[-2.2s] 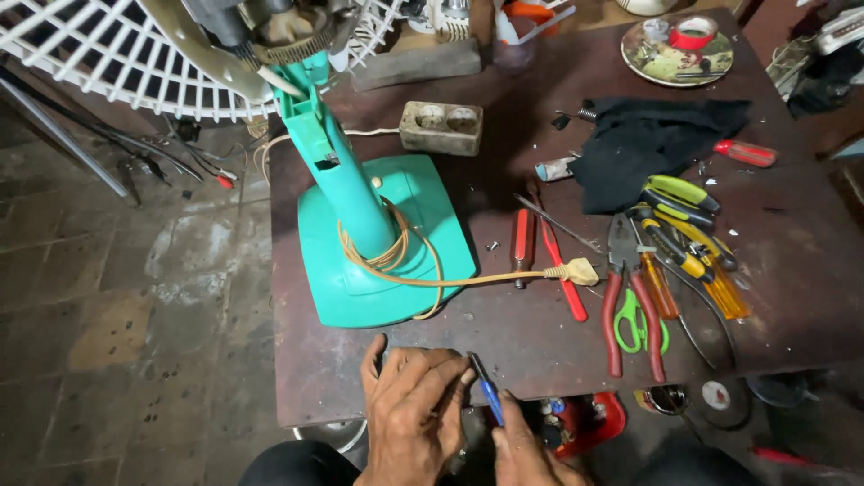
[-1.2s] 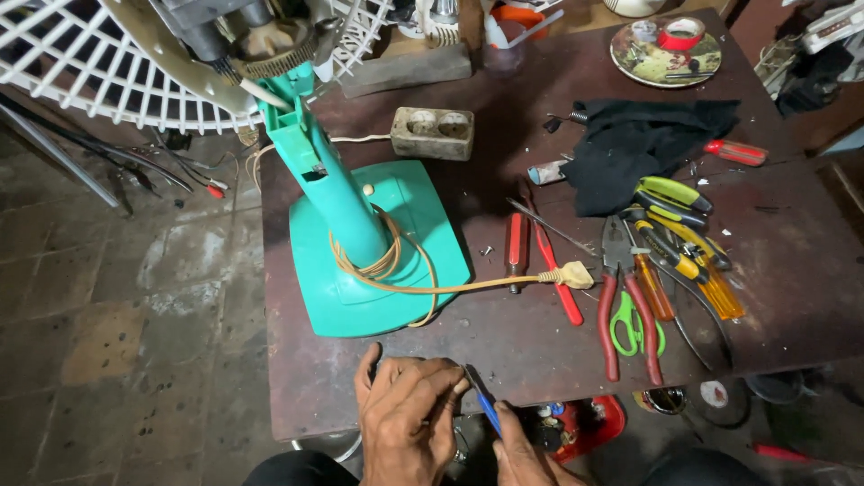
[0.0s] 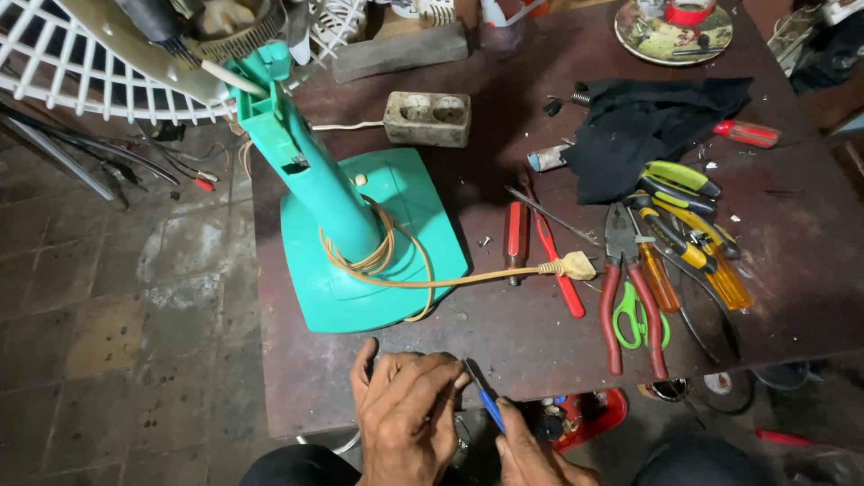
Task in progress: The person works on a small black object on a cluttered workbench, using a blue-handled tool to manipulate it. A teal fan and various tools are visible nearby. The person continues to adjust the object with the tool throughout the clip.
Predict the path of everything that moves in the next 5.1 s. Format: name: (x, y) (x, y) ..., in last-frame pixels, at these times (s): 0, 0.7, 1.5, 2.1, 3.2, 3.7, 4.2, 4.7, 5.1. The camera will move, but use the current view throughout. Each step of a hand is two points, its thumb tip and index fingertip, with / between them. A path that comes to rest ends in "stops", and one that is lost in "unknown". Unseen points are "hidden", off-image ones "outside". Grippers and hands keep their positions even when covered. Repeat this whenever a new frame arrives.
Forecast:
small black part: (370, 364) (461, 362) (444, 355) (464, 368) (370, 374) (375, 371) (377, 375) stops

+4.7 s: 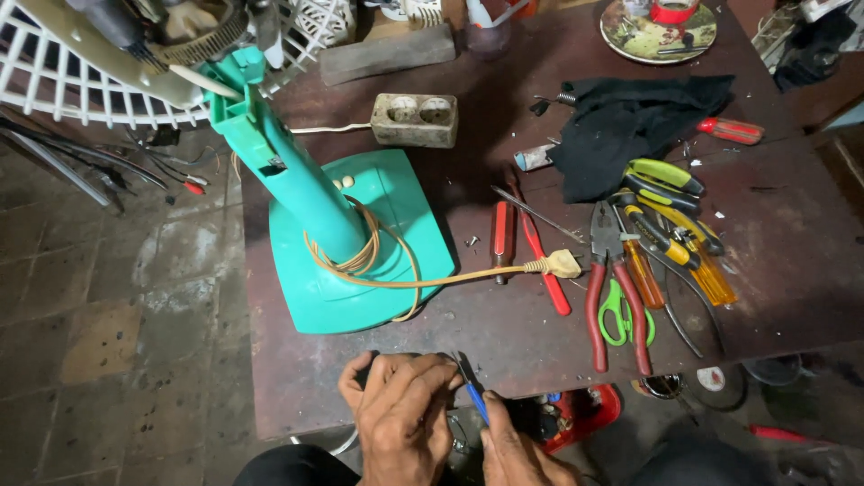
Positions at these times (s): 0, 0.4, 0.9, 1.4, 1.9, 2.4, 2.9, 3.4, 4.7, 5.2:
small black part: (365, 373) (364, 375) (362, 380) (361, 377) (462, 375) (454, 366) (447, 364) (456, 369) hidden hidden
left hand: (448, 374)/(456, 372) (451, 378)/(458, 375) (449, 378)/(456, 379) (449, 379)/(457, 377) (460, 383)/(460, 383) (460, 380)/(459, 379) (459, 381)/(458, 378) (460, 386)/(459, 383) stops

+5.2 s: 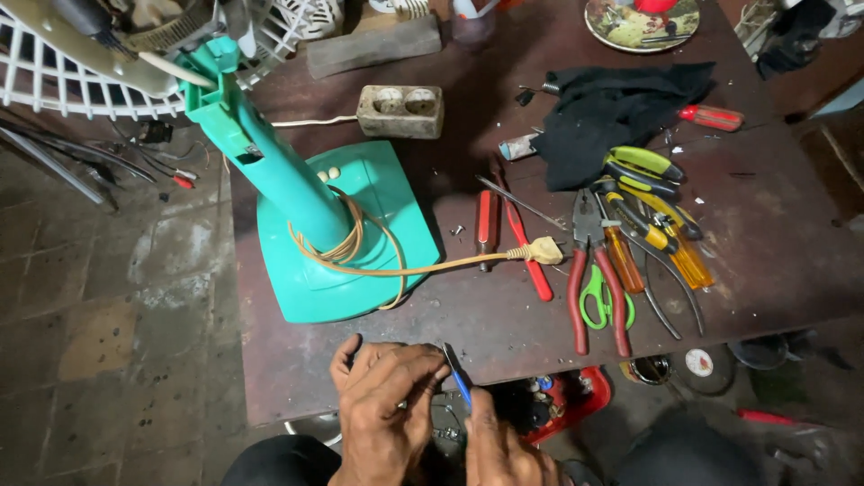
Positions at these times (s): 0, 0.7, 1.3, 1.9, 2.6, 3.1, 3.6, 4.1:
blue-handled utility knife: (460, 381) (464, 385) (484, 383) (491, 378) (472, 384) (473, 381) (466, 380) (463, 376)
small black part: hidden (437, 351) (440, 353) (436, 346) (433, 354) (436, 355) (387, 356) (339, 357)
left hand: (444, 370)/(445, 367) (444, 367)/(445, 371) (436, 362)/(439, 347) (447, 374)/(434, 338) (439, 365)/(439, 355) (434, 364)/(437, 365) (432, 361)/(434, 357) (430, 360)/(433, 357)
right hand: (469, 423)/(477, 390) (471, 431)/(477, 392) (489, 427)/(493, 388) (502, 418)/(498, 388) (488, 425)/(486, 397) (481, 420)/(480, 388) (472, 424)/(477, 390) (468, 416)/(478, 390)

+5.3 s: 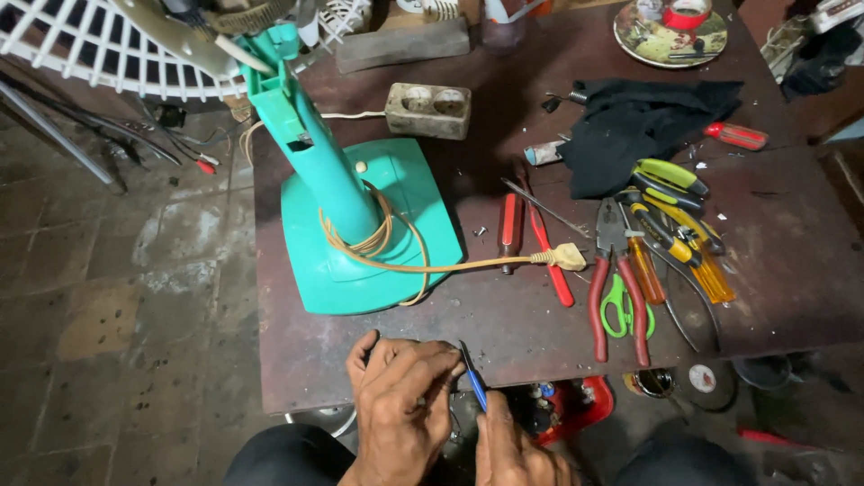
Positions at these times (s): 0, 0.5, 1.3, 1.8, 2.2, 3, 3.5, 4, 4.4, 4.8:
small black part: hidden (460, 350) (458, 348) (445, 341) (444, 341) (461, 350) (455, 344) (454, 347) (450, 340) (456, 347)
left hand: (454, 366)/(459, 363) (460, 360)/(461, 353) (460, 360)/(459, 353) (458, 357)/(457, 352) (457, 357)/(458, 351) (459, 358)/(459, 354) (457, 357)/(457, 352) (457, 360)/(456, 351) (451, 348)/(453, 342) (450, 349)/(453, 346)

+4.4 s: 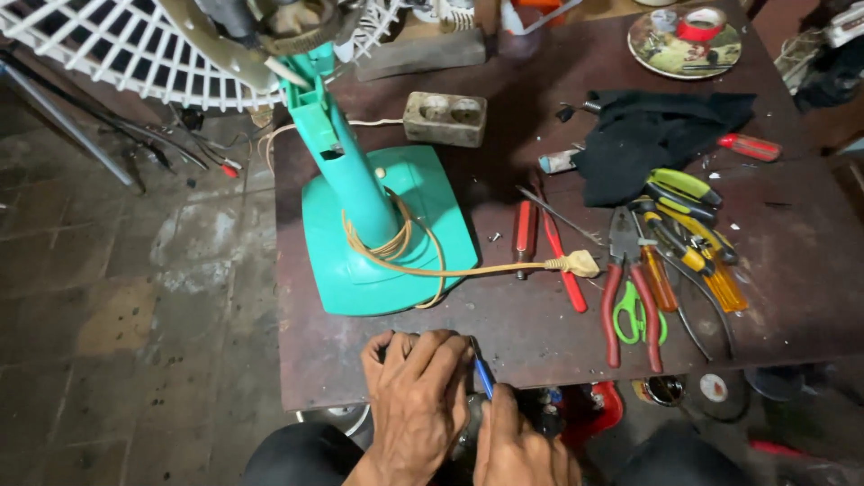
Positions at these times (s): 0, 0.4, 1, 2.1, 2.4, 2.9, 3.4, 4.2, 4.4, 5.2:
blue-handled utility knife: (483, 374) (502, 378) (496, 384) (494, 385) (496, 385) (489, 378) (496, 382) (491, 378) stops
left hand: (466, 349)/(468, 343) (465, 350)/(467, 348) (471, 354)/(472, 359) (473, 365)/(476, 360) (473, 354)/(475, 357) (469, 353)/(473, 353) stops
right hand: (483, 411)/(496, 386) (507, 417)/(508, 388) (497, 421)/(507, 398) (494, 423)/(507, 396) (497, 425)/(506, 400) (486, 414)/(498, 391) (501, 418)/(501, 397) (496, 409)/(502, 392) stops

